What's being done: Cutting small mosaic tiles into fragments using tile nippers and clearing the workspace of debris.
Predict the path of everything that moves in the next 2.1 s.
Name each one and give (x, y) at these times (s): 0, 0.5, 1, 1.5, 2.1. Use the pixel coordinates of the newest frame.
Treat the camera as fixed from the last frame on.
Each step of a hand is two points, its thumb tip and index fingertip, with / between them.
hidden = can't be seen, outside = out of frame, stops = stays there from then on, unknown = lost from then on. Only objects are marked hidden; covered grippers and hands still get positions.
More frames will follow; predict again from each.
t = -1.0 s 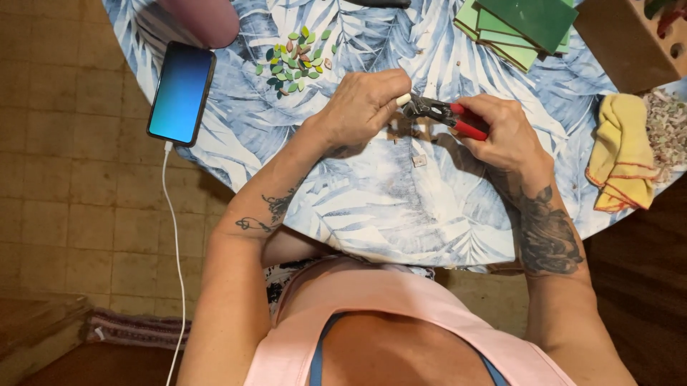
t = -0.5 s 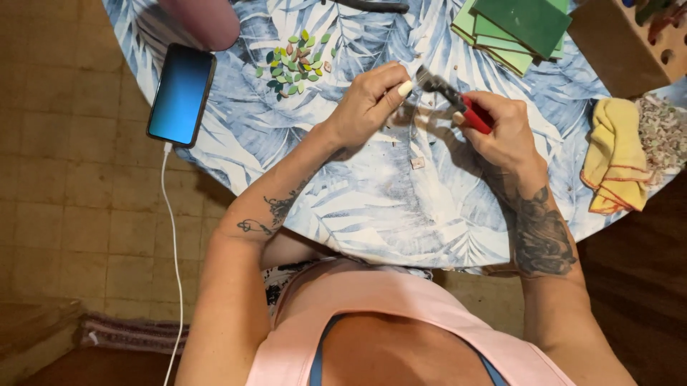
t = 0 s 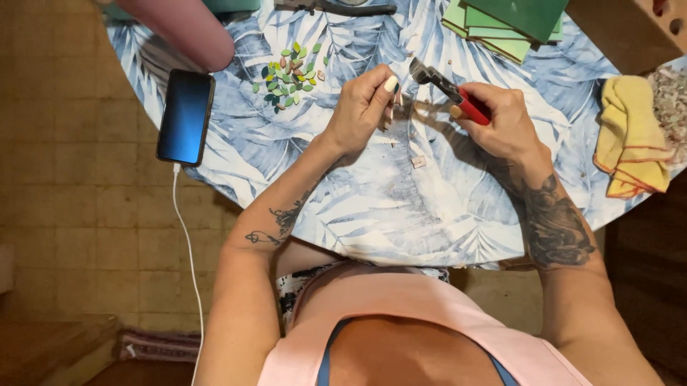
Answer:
red-handled tile nippers: (450, 91) (439, 104) stops
right hand: (453, 112)/(454, 100) (458, 132)/(454, 99) (457, 134)/(450, 100) (452, 131)/(448, 102) (450, 127)/(447, 100)

